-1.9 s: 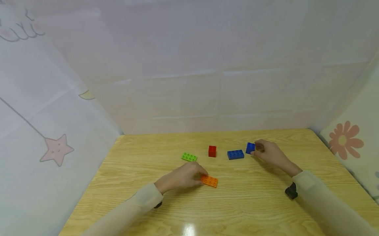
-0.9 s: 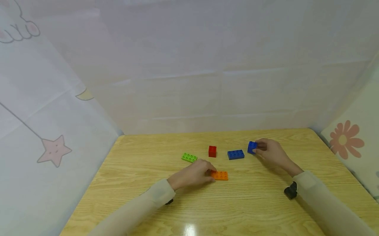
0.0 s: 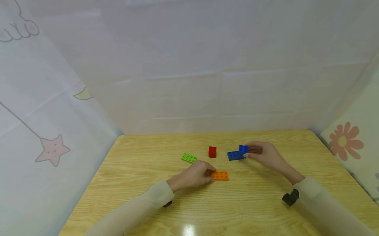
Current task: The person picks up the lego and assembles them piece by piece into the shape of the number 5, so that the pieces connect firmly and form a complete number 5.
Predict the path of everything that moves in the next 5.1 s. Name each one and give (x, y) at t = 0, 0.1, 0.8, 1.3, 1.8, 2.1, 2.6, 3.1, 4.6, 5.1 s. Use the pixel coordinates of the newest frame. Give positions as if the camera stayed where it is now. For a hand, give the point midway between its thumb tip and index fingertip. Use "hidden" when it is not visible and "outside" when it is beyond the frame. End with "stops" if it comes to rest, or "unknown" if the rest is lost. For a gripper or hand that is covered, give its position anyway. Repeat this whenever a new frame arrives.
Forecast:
small square blue lego brick: (243, 151) (241, 152) (235, 158) (229, 166) (226, 172) stops
right hand: (240, 151) (238, 152) (232, 158) (227, 166) (223, 171) (223, 171) stops

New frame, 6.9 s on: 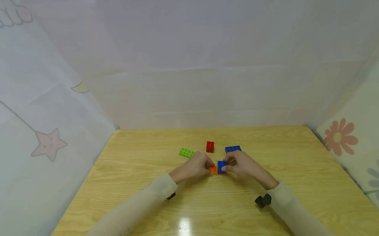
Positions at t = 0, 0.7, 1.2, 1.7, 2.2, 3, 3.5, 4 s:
right hand: (217, 167) (217, 167) (220, 159) (226, 154) (231, 150) stops

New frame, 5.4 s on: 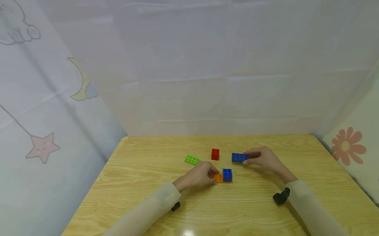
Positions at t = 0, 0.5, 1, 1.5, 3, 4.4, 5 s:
long blue lego brick: (239, 158) (238, 158) (233, 162) (229, 166) (224, 171) stops
right hand: (239, 158) (238, 159) (233, 163) (229, 166) (223, 172) stops

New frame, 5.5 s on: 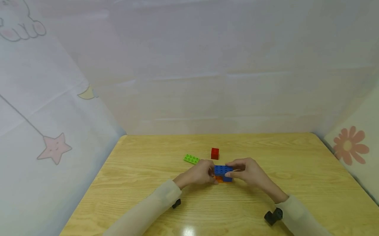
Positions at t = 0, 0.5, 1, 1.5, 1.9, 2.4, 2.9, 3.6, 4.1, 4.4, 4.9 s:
left hand: (212, 180) (213, 180) (213, 180) (213, 180) (213, 180) (212, 180) (211, 173) (207, 155) (207, 151) (209, 150) (211, 151)

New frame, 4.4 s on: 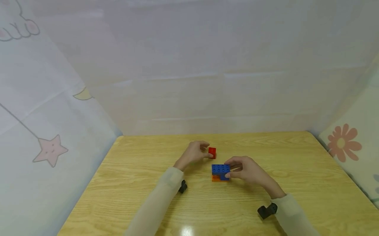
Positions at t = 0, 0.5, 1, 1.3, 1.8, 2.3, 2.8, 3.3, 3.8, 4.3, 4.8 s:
red square lego brick: (212, 153) (212, 152) (212, 152) (213, 153) (213, 152) (212, 152) (212, 155) (215, 158) (216, 162) stops
left hand: (206, 150) (209, 151) (208, 152) (208, 152) (209, 153) (207, 152) (207, 154) (210, 158) (211, 162) stops

